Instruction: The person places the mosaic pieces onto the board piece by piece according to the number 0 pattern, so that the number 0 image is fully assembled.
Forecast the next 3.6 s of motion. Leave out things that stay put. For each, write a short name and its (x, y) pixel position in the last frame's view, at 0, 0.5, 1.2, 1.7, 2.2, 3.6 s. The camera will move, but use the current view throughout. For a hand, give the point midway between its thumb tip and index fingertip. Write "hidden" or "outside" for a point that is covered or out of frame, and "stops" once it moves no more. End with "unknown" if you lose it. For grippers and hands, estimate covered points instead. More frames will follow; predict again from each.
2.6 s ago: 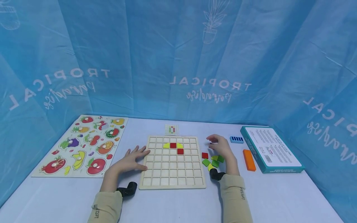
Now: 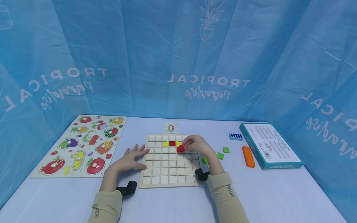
red square tile: (181, 148) (181, 155) stops
right hand: (179, 146) (178, 152) (178, 153) (182, 148) (190, 146) (198, 150)

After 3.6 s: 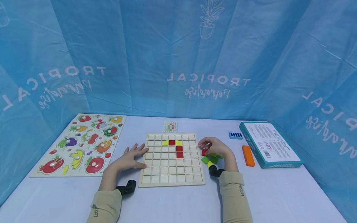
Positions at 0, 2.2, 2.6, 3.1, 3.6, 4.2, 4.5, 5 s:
red square tile: (205, 151) (180, 161) stops
right hand: (197, 149) (178, 158) (178, 159) (179, 156) (188, 148) (200, 150) (205, 151) (209, 153)

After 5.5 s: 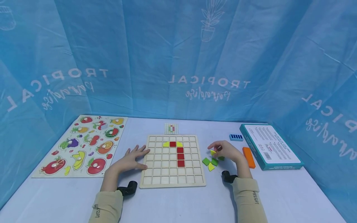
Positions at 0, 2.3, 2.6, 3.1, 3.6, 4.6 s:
yellow quarter-circle tile: (213, 152) (181, 170) stops
right hand: (206, 152) (179, 167) (179, 168) (180, 167) (179, 166) (188, 158)

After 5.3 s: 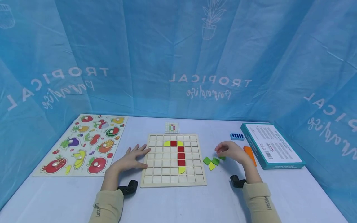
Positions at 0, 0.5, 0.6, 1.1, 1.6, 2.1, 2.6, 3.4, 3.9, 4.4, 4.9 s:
green square tile: (222, 157) (222, 157) (222, 156) (221, 157) (216, 154) (204, 155) (196, 155) (178, 164) (174, 170) stops
right hand: (212, 152) (217, 156) (217, 156) (217, 157) (211, 152) (200, 153) (192, 153) (174, 161) (171, 166) (172, 167) (183, 160)

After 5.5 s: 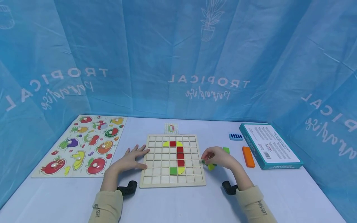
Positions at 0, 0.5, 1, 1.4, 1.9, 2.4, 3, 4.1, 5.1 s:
yellow quarter-circle tile: (211, 167) (211, 167) (211, 168) (211, 168) (209, 164) (199, 155) (187, 157) (165, 168) (165, 170)
right hand: (199, 160) (204, 164) (206, 168) (206, 169) (203, 164) (194, 156) (181, 154) (162, 167) (164, 167)

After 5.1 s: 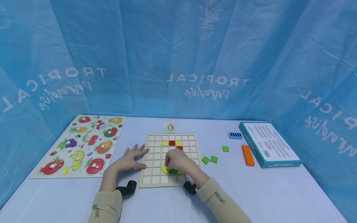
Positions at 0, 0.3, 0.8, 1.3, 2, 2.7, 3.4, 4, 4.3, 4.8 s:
green square tile: (214, 159) (214, 159) (214, 159) (214, 159) (214, 159) (215, 157) (204, 149) (190, 146) (184, 145) (175, 144)
right hand: (163, 167) (167, 162) (182, 155) (197, 154) (209, 158) (209, 156) (198, 146) (184, 143) (178, 143) (170, 141)

